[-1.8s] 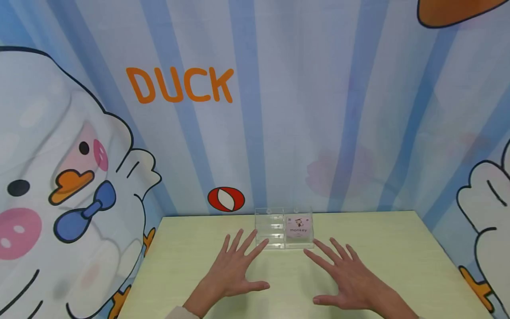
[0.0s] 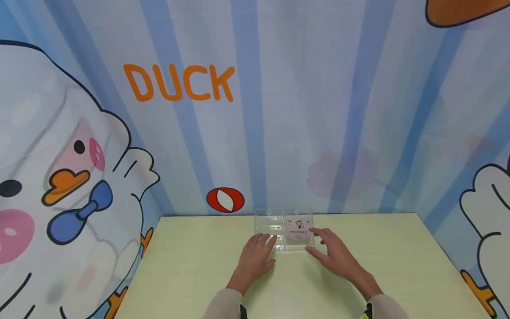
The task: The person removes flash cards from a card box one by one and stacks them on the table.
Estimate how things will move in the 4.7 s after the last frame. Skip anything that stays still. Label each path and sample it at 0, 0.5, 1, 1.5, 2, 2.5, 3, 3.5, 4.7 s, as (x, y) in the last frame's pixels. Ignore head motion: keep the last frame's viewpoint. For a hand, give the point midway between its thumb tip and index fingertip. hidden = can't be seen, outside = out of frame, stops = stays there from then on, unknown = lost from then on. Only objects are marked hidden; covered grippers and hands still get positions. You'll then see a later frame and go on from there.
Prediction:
right hand: (303, 232) (304, 232) (303, 227) (304, 222) (304, 222) (304, 223) (303, 222) (305, 222) (299, 222)

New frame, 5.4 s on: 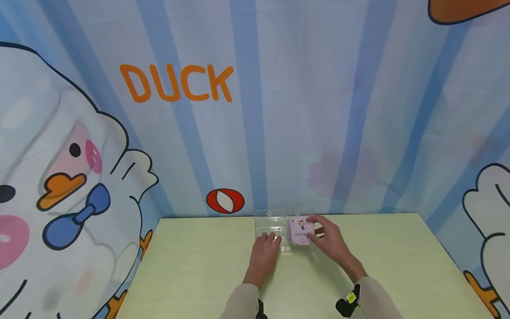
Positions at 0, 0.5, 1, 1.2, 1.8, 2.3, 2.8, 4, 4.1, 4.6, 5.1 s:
light pink monkey flash card: (302, 230) (307, 246) (312, 266) (314, 271) stops
right hand: (302, 223) (307, 235) (311, 252) (312, 257) (310, 265) (310, 266) (309, 261) (304, 225) (304, 225) (302, 225) (297, 226)

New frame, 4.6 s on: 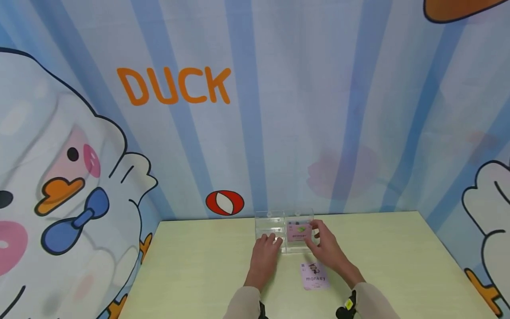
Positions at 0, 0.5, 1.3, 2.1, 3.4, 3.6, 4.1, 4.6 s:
pink eraser flash card: (299, 231) (299, 232) (298, 226) (307, 240) (315, 275) stops
right hand: (302, 225) (298, 227) (298, 220) (304, 229) (311, 258) stops

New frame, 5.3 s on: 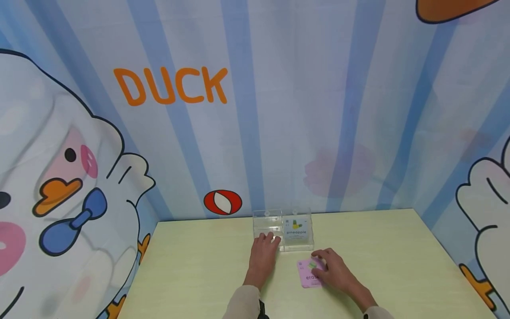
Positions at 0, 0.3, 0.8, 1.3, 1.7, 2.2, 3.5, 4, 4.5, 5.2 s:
light blue pineapple flash card: (296, 229) (296, 229) (296, 229) (296, 229) (296, 229) (296, 229) (296, 227) (298, 229) (303, 238) (311, 261)
right hand: (307, 255) (306, 249) (302, 234) (301, 225) (301, 223) (302, 223) (297, 222) (297, 219) (300, 226) (308, 244)

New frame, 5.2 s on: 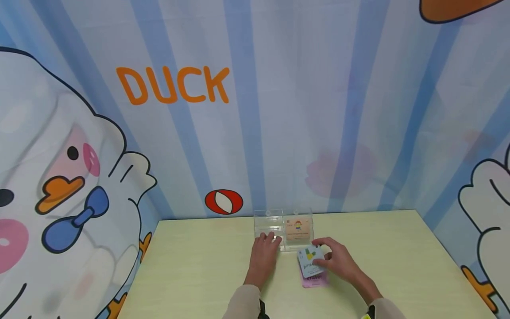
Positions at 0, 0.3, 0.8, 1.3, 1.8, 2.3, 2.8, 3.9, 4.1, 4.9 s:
light blue pineapple flash card: (312, 261) (312, 267) (313, 270) stops
right hand: (308, 245) (309, 250) (309, 254) (309, 257) (309, 258) (309, 259) (309, 254) (302, 227) (302, 224) (302, 222)

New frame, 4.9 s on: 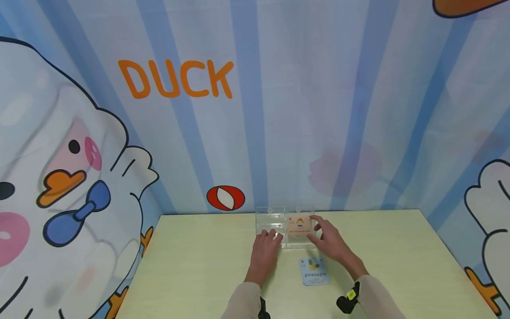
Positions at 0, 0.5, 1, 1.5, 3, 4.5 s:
orange flash card with a face: (300, 226) (300, 226) (299, 228) (299, 228) (311, 246) (314, 270)
right hand: (304, 221) (305, 221) (305, 222) (300, 223) (308, 233) (311, 255)

